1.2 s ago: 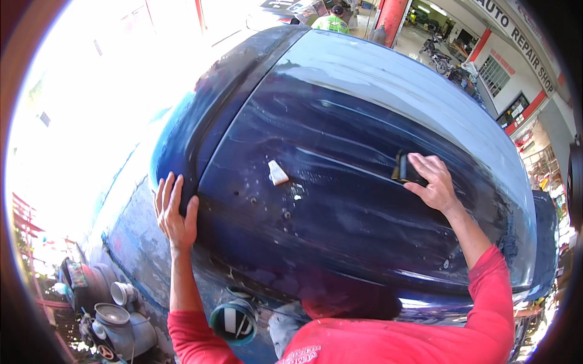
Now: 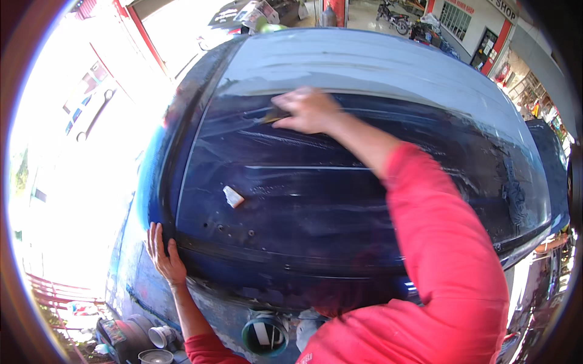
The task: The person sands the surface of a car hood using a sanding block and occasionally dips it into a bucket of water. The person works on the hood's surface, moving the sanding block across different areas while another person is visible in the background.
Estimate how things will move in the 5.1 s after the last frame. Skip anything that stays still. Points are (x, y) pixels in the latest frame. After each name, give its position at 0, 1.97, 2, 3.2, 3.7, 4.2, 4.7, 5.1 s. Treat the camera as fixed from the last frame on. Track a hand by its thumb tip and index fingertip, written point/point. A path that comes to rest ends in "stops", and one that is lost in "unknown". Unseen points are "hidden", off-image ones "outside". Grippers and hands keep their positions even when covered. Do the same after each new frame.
black sanding block with yellow edge: (279, 112) (359, 107) (331, 107) (211, 91) (214, 92) (213, 99) (194, 171) (186, 184)
left hand: (168, 239)/(158, 223) (170, 246)/(158, 230) (171, 247)/(159, 230) (181, 241)/(169, 228) (185, 244)/(172, 233) (186, 245)/(174, 232) (185, 241)/(172, 227) (182, 237)/(167, 224)
right hand: (278, 127)/(277, 100) (359, 123)/(356, 97) (330, 122)/(325, 96) (206, 99)/(213, 82) (212, 101)/(217, 83) (213, 109)/(216, 89) (208, 180)/(189, 160) (193, 195)/(183, 169)

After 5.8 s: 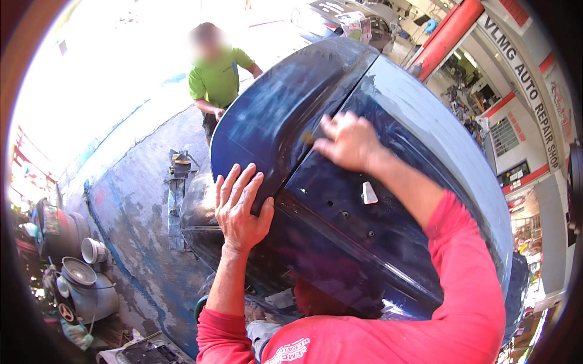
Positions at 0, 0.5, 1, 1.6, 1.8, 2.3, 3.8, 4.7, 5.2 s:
black sanding block with yellow edge: (319, 135) (296, 149) (343, 86) (350, 99) (357, 161) (351, 150) (347, 105) (356, 106) (340, 132)
right hand: (318, 147)/(327, 122) (302, 165)/(303, 132) (334, 91)/(348, 81) (341, 107)/(353, 93) (353, 176)/(360, 145) (349, 166)/(356, 135) (340, 112)/(356, 102) (350, 113)/(362, 98) (343, 147)/(345, 120)

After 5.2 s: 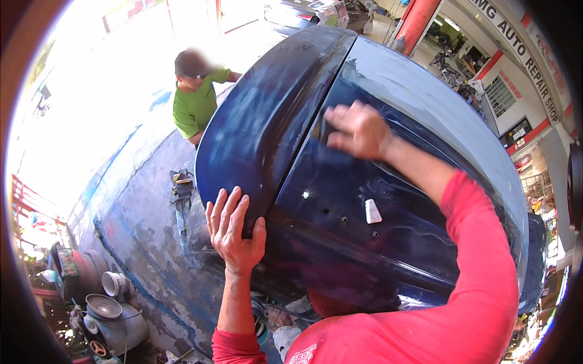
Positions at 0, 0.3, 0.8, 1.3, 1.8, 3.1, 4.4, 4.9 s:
black sanding block with yellow edge: (328, 129) (313, 121) (323, 87) (331, 76) (325, 76) hidden (331, 152) (331, 152)
left hand: (257, 219)/(247, 198) (257, 216)/(247, 196) (258, 216)/(248, 197) (256, 219)/(247, 200) (255, 221)/(244, 199) (270, 349)/(265, 348) (273, 347)/(269, 348) (240, 270)/(241, 264)
right hand: (333, 144)/(331, 115) (315, 136)/(311, 108) (318, 95)/(327, 79) (325, 82)/(336, 70) (321, 82)/(325, 66) (430, 186)/(433, 171) (410, 227)/(427, 196) (388, 246)/(421, 205)

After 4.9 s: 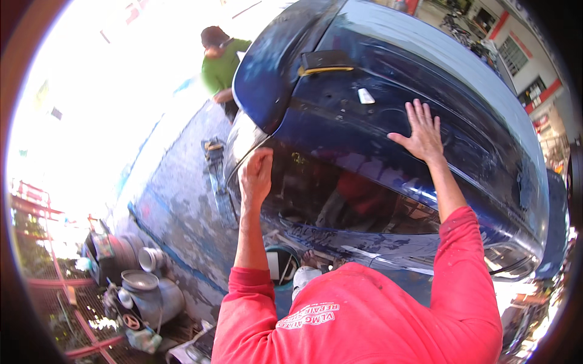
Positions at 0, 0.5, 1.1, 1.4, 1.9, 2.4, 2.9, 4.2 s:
black sanding block with yellow edge: (326, 62) (321, 63) (310, 81) (309, 94) (311, 73) (340, 28) (325, 24) hidden
left hand: (269, 158)/(269, 155) (334, 73)/(330, 45) (326, 89)/(320, 63) (324, 99)/(316, 76) (320, 82)/(320, 60) (347, 37)/(340, 25) (331, 26)/(330, 19) (319, 47)/(327, 35)
right hand: (390, 138)/(411, 103) (380, 138)/(402, 102) (425, 124)/(439, 106) (459, 127)/(473, 118) (459, 125)/(472, 116) stops

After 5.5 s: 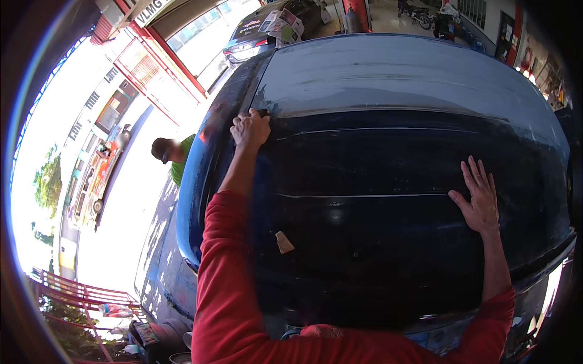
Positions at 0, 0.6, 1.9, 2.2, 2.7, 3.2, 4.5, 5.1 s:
black sanding block with yellow edge: (258, 116) (246, 196) (228, 227) (248, 123) (234, 159) (224, 193) (266, 123) (270, 128)
left hand: (275, 118)/(258, 109) (258, 207)/(248, 181) (240, 235)/(232, 207) (260, 125)/(248, 111) (247, 172)/(247, 144) (232, 209)/(239, 182) (276, 139)/(278, 115) (280, 144)/(282, 120)
right hand: (452, 194)/(465, 162) (455, 195)/(466, 163) (460, 197)/(466, 164) (455, 199)/(464, 165) (459, 198)/(465, 164) (455, 200)/(462, 168) (468, 131)/(468, 106) (457, 136)/(457, 111)

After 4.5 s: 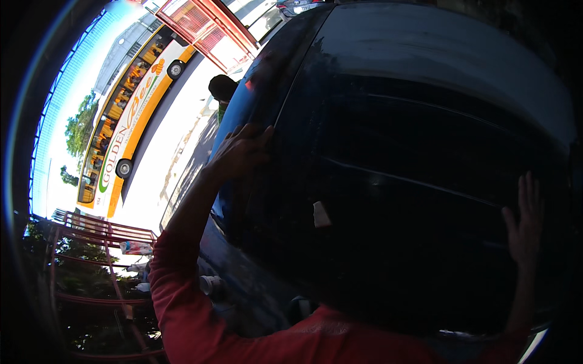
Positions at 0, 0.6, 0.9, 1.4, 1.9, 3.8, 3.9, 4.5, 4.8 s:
black sanding block with yellow edge: (255, 141) (261, 145) (290, 91) (294, 84) (261, 166) (246, 317) (249, 317) (299, 308) (307, 304)
left hand: (266, 161)/(272, 130) (271, 165)/(276, 136) (301, 103)/(298, 78) (303, 96)/(304, 72) (274, 182)/(277, 151) (227, 311)/(239, 300) (230, 312)/(241, 302) (299, 303)/(299, 309) (306, 296)/(308, 303)
right hand: (511, 210)/(525, 178) (493, 215)/(509, 182) (493, 217)/(510, 183) (492, 222)/(510, 189) (495, 226)/(512, 193) (462, 205)/(480, 167) (452, 208)/(473, 169) (380, 204)/(385, 165) unknown

